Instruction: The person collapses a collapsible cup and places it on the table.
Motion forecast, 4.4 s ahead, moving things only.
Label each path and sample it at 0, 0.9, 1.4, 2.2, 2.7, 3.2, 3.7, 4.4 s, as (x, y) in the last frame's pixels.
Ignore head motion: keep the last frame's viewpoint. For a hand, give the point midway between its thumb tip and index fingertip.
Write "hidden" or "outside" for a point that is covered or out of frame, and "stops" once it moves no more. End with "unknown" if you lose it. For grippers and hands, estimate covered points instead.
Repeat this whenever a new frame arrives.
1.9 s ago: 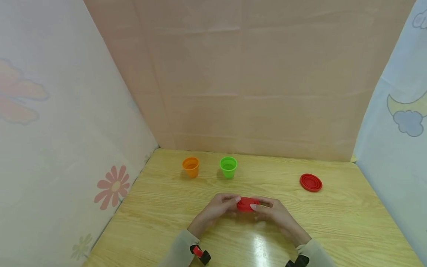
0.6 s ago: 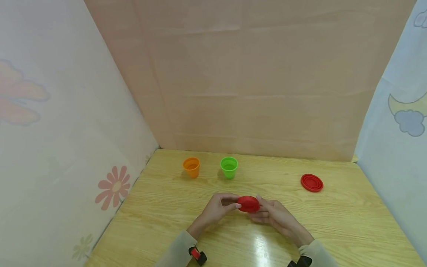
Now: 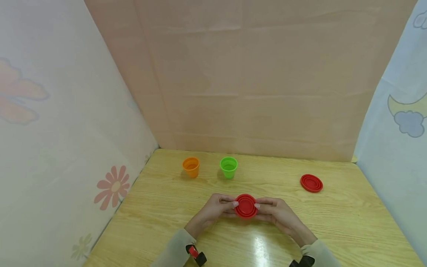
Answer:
red collapsible cup: (246, 206) (249, 207) (249, 206) (258, 196) (264, 186) (266, 181) stops
left hand: (243, 206) (245, 205) (245, 204) (255, 194) (262, 185) (265, 180) stops
right hand: (258, 207) (261, 208) (261, 208) (269, 198) (274, 186) (278, 180) (282, 178) (282, 180)

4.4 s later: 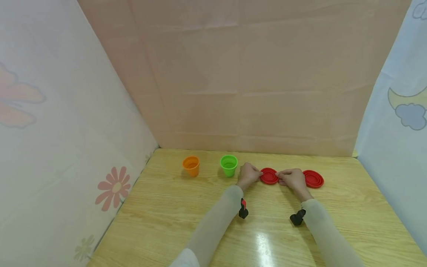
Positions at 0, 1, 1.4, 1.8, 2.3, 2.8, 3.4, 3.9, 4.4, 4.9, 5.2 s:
green collapsible cup: (228, 165) (228, 165) (228, 165) (228, 165) (228, 165) (228, 166) (232, 172) (241, 180) (249, 190) (250, 193) (251, 194)
left hand: (267, 176) (235, 184) (226, 175) (224, 171) (226, 167) (228, 167) (232, 174) (241, 182) (248, 193) (250, 196) (250, 197)
right hand: (283, 177) (264, 169) (253, 169) (245, 167) (239, 165) (234, 167) (240, 173) (250, 182) (258, 193) (260, 196) (258, 197)

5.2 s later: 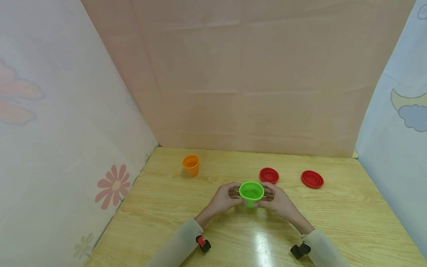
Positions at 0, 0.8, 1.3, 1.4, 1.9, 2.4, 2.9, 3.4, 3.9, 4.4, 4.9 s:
green collapsible cup: (252, 194) (251, 201) (251, 203) (251, 202) (249, 198) (247, 195) (248, 195) (247, 195) (247, 198) (248, 201) (249, 204)

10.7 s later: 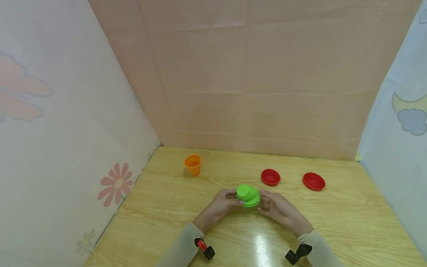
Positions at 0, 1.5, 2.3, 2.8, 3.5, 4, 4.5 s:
green collapsible cup: (248, 196) (250, 196) (250, 210) (251, 209) (248, 206) stops
left hand: (250, 200) (250, 197) (253, 208) (253, 206) (252, 202) (250, 200) (250, 205)
right hand: (261, 197) (263, 197) (256, 202) (257, 206) (256, 201) stops

